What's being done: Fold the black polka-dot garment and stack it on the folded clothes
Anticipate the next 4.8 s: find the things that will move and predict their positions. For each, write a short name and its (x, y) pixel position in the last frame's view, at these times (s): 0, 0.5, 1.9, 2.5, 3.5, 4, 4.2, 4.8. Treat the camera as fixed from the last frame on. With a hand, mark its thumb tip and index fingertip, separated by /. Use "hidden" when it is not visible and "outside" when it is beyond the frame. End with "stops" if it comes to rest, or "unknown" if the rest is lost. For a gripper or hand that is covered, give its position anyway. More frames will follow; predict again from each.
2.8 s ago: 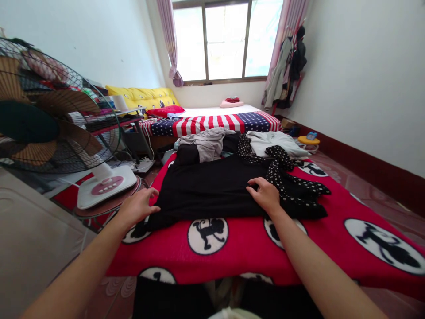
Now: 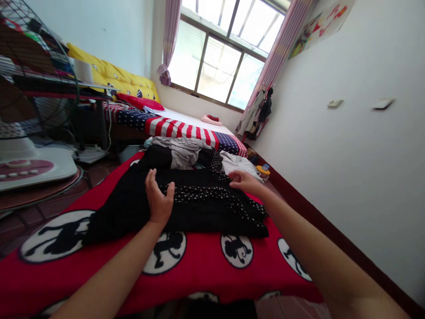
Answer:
left hand: (172, 183)/(157, 169) (177, 199)/(180, 191) unknown
right hand: (229, 186)/(227, 177) (235, 200)/(234, 200) (241, 198)/(243, 198) (244, 206)/(245, 203) (228, 180)/(228, 180) (224, 180)/(224, 179) (199, 196)/(195, 184) (241, 216)/(233, 213)

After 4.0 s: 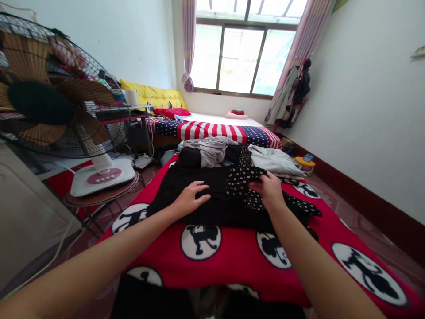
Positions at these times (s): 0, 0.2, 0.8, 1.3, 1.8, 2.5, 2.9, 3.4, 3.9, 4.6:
left hand: (209, 195)/(210, 187) (210, 177)/(211, 177) (183, 187)/(189, 181) (170, 194)/(176, 187) (170, 190)/(165, 194) (170, 209)/(169, 202) (159, 217)/(155, 208) (150, 211)/(157, 206) (149, 212)/(158, 214) unknown
right hand: (255, 175)/(254, 174) (229, 192)/(224, 180) (278, 213)/(269, 210) (250, 197)/(245, 188) (239, 191)/(240, 190) (230, 208)/(227, 205) (233, 206)/(229, 206) (238, 218)/(232, 215) (237, 222)/(235, 223) (253, 215)/(250, 219)

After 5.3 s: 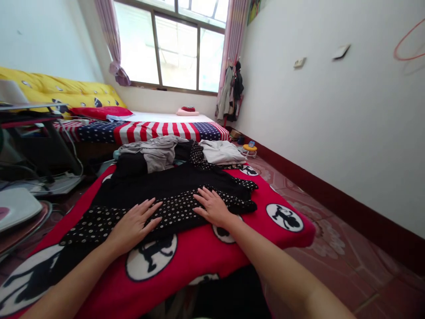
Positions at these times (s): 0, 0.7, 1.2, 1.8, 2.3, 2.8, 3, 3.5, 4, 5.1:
black garment with polka-dot sleeves: (174, 198) (163, 203) (168, 200) (165, 203) (167, 203) (180, 197) (185, 196) (185, 198) (176, 199) (180, 214)
left hand: (159, 219)/(162, 203) (225, 210)/(226, 193) (222, 191)/(228, 188) (225, 198)/(227, 198) (211, 193)/(214, 192) (196, 212)/(198, 199) (177, 218)/(180, 202) (121, 256)/(127, 218) (85, 250)/(121, 223) (181, 194)/(181, 185)
right hand: (195, 209)/(194, 197) (253, 205)/(251, 203) (241, 199)/(242, 195) (244, 193)/(242, 192) (235, 193)/(228, 191) (206, 209)/(207, 194) (207, 208)/(206, 194) (208, 212)/(207, 197) (229, 206)/(222, 197) (216, 174)/(216, 178)

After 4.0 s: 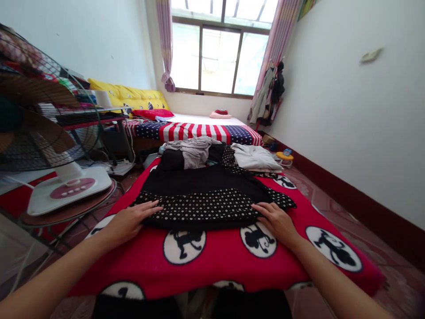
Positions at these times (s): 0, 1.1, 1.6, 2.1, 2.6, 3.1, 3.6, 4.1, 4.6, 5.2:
black garment with polka-dot sleeves: (207, 198) (209, 213) (211, 215) (209, 212) (205, 199) (203, 214) (200, 218) (201, 211) (201, 223) (203, 223)
left hand: (137, 223)/(162, 209) (212, 194)/(212, 185) (213, 192)/(212, 181) (213, 191)/(212, 181) (209, 191)/(211, 184) (170, 179)/(180, 172) (164, 183)/(166, 181) (155, 178)/(159, 178) (158, 190)/(152, 198) (170, 193)/(164, 193)
right hand: (260, 217)/(252, 206) (250, 181)/(248, 185) (224, 157)/(233, 155) (232, 145)/(234, 146) (261, 136)/(264, 136) (280, 184)/(278, 183) (253, 193)/(246, 187) (278, 176)/(275, 175) (270, 196)/(277, 203) (262, 189)/(258, 190)

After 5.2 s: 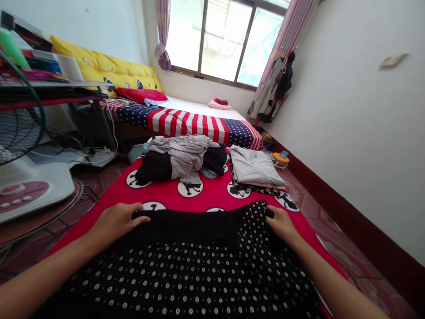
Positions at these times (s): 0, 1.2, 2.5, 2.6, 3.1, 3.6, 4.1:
black garment with polka-dot sleeves: (189, 257) (202, 219) (190, 234) (193, 233) (198, 228) stops
left hand: (148, 215)/(142, 213) (157, 218)/(164, 208) (83, 267)/(96, 250) (87, 263)/(100, 250) (114, 228)/(118, 211) (149, 252)/(160, 224) (157, 198)/(158, 188)
right hand: (264, 215)/(260, 214) (255, 176)/(253, 172) (245, 249)/(246, 247) (243, 242)/(244, 242) (239, 235)/(243, 231) (213, 249)/(205, 229) (213, 250)/(205, 230)

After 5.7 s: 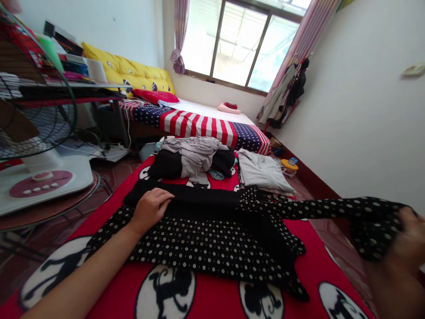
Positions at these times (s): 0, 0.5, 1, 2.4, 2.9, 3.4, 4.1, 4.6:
left hand: (170, 200)/(174, 198) (193, 223)/(198, 212) (156, 189)/(154, 179) (177, 228)/(177, 207) unknown

